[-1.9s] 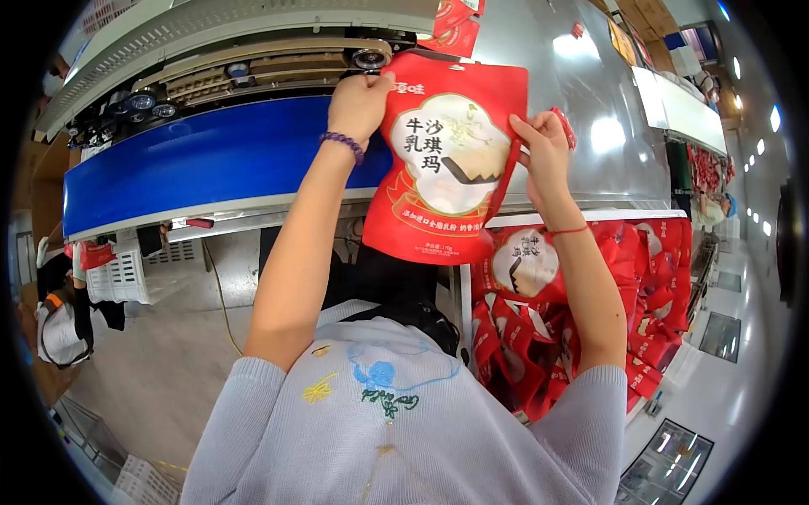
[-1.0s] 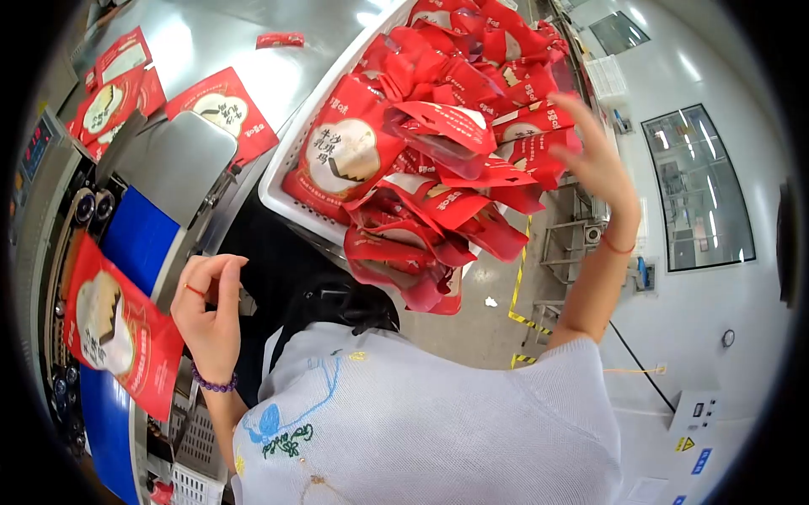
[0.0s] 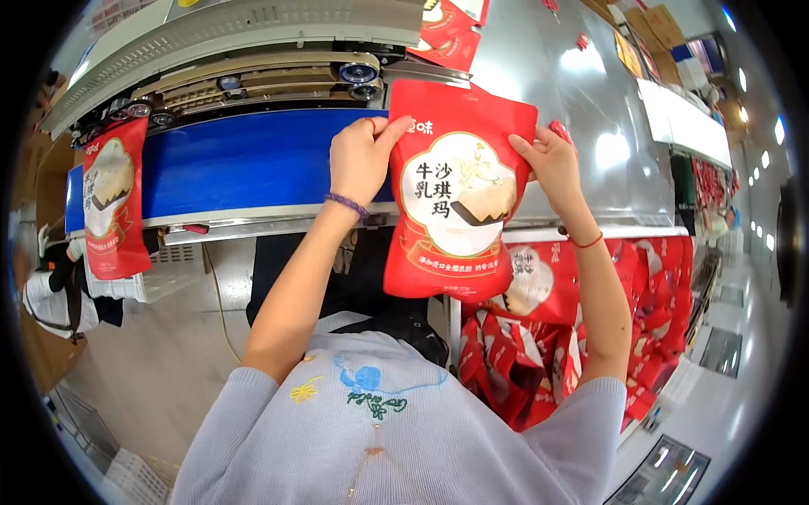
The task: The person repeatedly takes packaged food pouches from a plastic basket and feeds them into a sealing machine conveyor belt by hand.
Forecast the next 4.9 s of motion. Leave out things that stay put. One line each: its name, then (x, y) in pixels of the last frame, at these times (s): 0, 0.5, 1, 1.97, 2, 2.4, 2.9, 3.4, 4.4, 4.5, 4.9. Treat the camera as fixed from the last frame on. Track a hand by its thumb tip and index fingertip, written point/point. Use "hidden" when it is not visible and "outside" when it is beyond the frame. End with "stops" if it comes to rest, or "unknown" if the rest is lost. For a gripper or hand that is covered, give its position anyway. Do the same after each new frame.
red snack pouch: (455, 189) (414, 173) (328, 191) (328, 191) (328, 191) (328, 191) (328, 191) hidden hidden hidden hidden
red snack pouch: hidden hidden (581, 386) (523, 195) (522, 193) (476, 191) (382, 218) stops
red snack pouch: hidden hidden (534, 391) hidden hidden hidden (541, 333) (558, 248) (520, 205) (515, 222) (515, 222)
left hand: (403, 122)/(385, 139) (343, 96)/(337, 118) (487, 295)/(498, 285) (473, 140)/(470, 144) (471, 138)/(469, 142) (426, 128)/(423, 125) (531, 314)/(558, 306) (548, 214)/(546, 212) (466, 151)/(458, 155) (459, 164)/(454, 162) (565, 262)/(565, 260)
right hand: (513, 133)/(515, 134) (472, 106)/(479, 110) (580, 389)/(588, 380) (544, 160)/(536, 161) (545, 159)/(536, 160) (516, 147)/(507, 144) (552, 329)/(562, 325) (572, 257)/(573, 246) (539, 175)/(530, 178) (537, 212)/(534, 207) (570, 324)/(576, 321)

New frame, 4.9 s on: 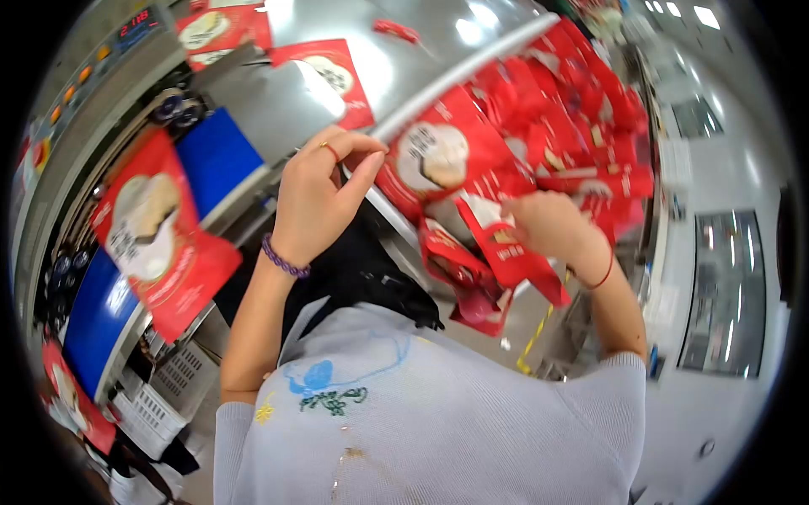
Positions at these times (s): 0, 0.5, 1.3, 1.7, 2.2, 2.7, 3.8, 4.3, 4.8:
red snack pouch: (508, 246) (540, 217) (301, 92) (289, 105) (125, 281) (125, 281) (125, 281) (125, 281) hidden
red snack pouch: hidden hidden hidden hidden hidden (474, 198) (328, 101) (204, 190) (204, 190)
left hand: (373, 154)/(373, 150) (510, 202)/(527, 193) (244, 87)/(253, 96) (222, 98)/(231, 104) (157, 157)/(157, 158) (450, 202)/(451, 187) (269, 94)/(271, 102) (276, 137)/(283, 136) (381, 171)/(384, 172)
right hand: (513, 232)/(519, 220) (574, 193)/(560, 187) (329, 55)/(328, 60) (316, 52)/(314, 51) (295, 75)/(287, 70) (525, 173)/(506, 170) (357, 65)/(356, 77) (464, 134)/(440, 133) (534, 228)/(508, 200)

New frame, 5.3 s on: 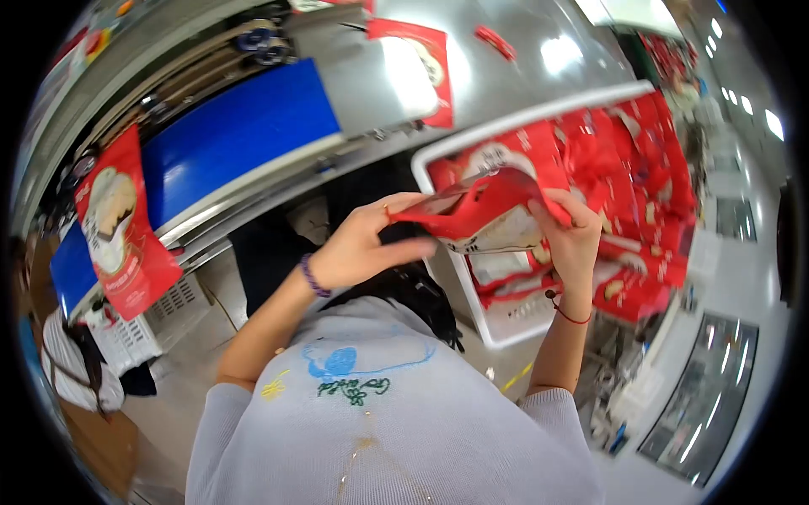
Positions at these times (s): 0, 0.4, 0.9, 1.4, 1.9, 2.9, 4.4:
red snack pouch: (480, 212) (409, 104) (396, 90) (296, 139) (296, 139) (296, 139) hidden
red snack pouch: (496, 158) (496, 158) (496, 158) (523, 175) (551, 157) (328, 123) (234, 172)
left hand: (426, 250)/(435, 207) (343, 71)/(336, 82) (300, 69)/(300, 70) (404, 147)/(406, 136) (511, 153)/(509, 131) (266, 104)/(270, 111) (381, 87)/(382, 95)
right hand: (538, 210)/(537, 190) (447, 65)/(436, 77) (417, 41)/(418, 58) (568, 186)/(576, 183) (592, 165)/(605, 147) (424, 60)/(431, 55) (457, 58)/(462, 57)

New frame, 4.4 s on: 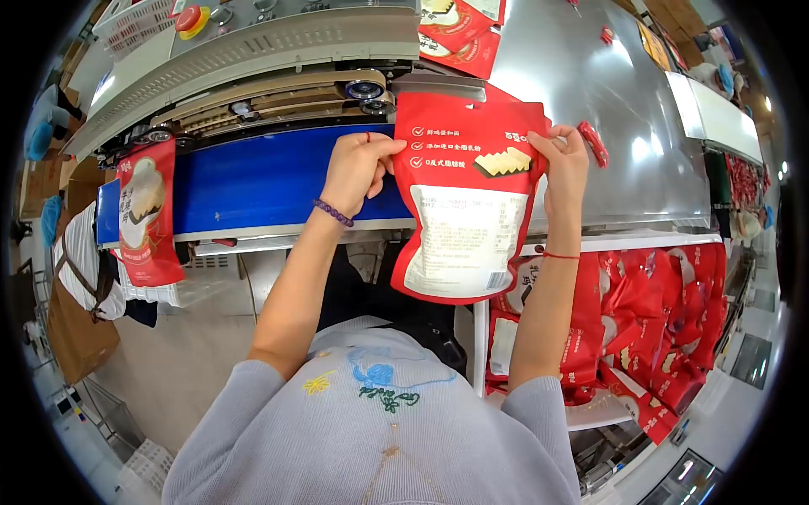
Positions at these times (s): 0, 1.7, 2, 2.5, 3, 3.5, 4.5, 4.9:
red snack pouch: (464, 196) (278, 230) (278, 230) (278, 230) (278, 230) hidden hidden hidden
red snack pouch: hidden (648, 346) (594, 275) (563, 198) (400, 241) stops
red snack pouch: hidden hidden hidden hidden hidden (602, 337) (582, 196) (550, 208)
left hand: (400, 137)/(398, 150) (583, 299)/(595, 255) (544, 203)/(545, 200) (481, 127)/(475, 138) (371, 125)/(371, 118) (581, 307)/(599, 279) (511, 143)/(508, 152) (477, 141)/(471, 147)
right hand: (534, 127)/(543, 128) (643, 364)/(655, 352) (579, 242)/(587, 207) (577, 161)/(573, 156) (579, 209)/(592, 199) (594, 346)/(605, 341) (585, 157)/(589, 164) (562, 145)/(569, 153)

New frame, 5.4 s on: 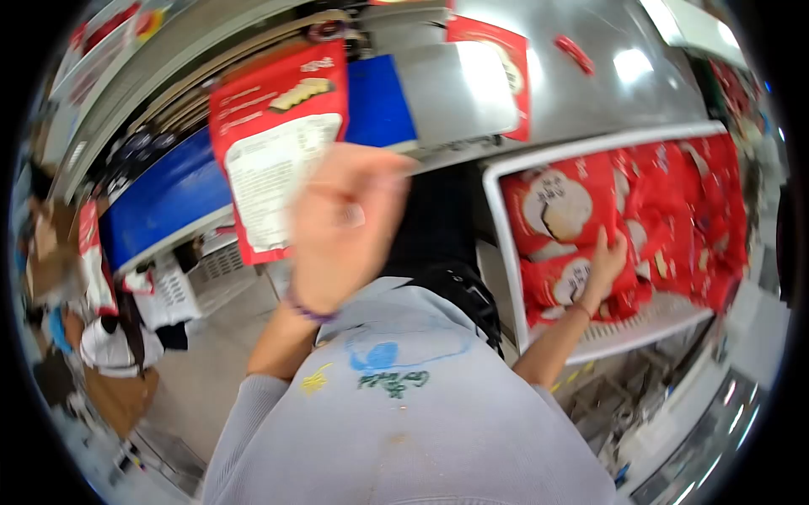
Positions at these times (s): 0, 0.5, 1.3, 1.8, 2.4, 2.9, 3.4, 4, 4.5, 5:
red snack pouch: (560, 205) (566, 201) (430, 105) (193, 162) (193, 162) (193, 162) (193, 162) (193, 162) hidden hidden
red snack pouch: hidden hidden hidden (637, 193) (657, 256) (584, 115) (477, 78) (357, 139) stops
red snack pouch: hidden hidden hidden hidden hidden hidden hidden (605, 229) (610, 222) (550, 124)
left hand: (379, 175)/(392, 156) (513, 174)/(507, 144) (319, 47)/(317, 56) (347, 111)/(359, 111) (596, 266)/(615, 226) (490, 98)/(493, 97) (406, 56)/(407, 66) (262, 112)/(264, 100) (587, 226)/(604, 199) (491, 71)/(487, 80)
right hand: (605, 222)/(615, 224) (618, 189)/(630, 165) (451, 28)/(471, 29) (617, 224)/(636, 212) (638, 277)/(642, 280) (581, 113)/(577, 104) (515, 45)/(526, 47) (620, 211)/(632, 199) (616, 233)/(630, 233) (576, 84)/(571, 85)

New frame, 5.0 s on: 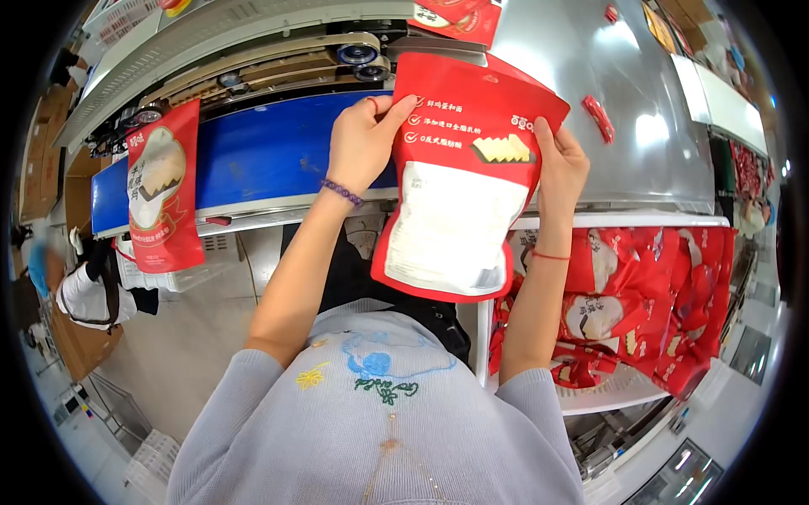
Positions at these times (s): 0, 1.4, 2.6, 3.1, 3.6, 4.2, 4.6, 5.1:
red snack pouch: (461, 179) (160, 213) (160, 213) (160, 213) hidden hidden hidden hidden
red snack pouch: hidden (588, 307) (464, 154) (302, 184) stops
red snack pouch: hidden (606, 260) (606, 260) (609, 256) (606, 263) (543, 172) (496, 168) (503, 191)
red snack pouch: hidden hidden hidden (553, 257) (553, 257) (553, 257) (553, 257) (580, 267)
left hand: (408, 96)/(408, 105) (542, 281)/(569, 241) (383, 90)/(381, 87) (386, 152)/(394, 139) (582, 243)/(584, 221) (492, 109)/(487, 115) (413, 103)/(414, 107) (580, 248)/(594, 215)
right hand: (541, 119)/(537, 119) (609, 322)/(625, 327) (504, 86)/(523, 90) (625, 268)/(634, 277) (624, 281)/(650, 275) (584, 123)/(588, 128) (556, 126)/(564, 126) (603, 284)/(609, 283)

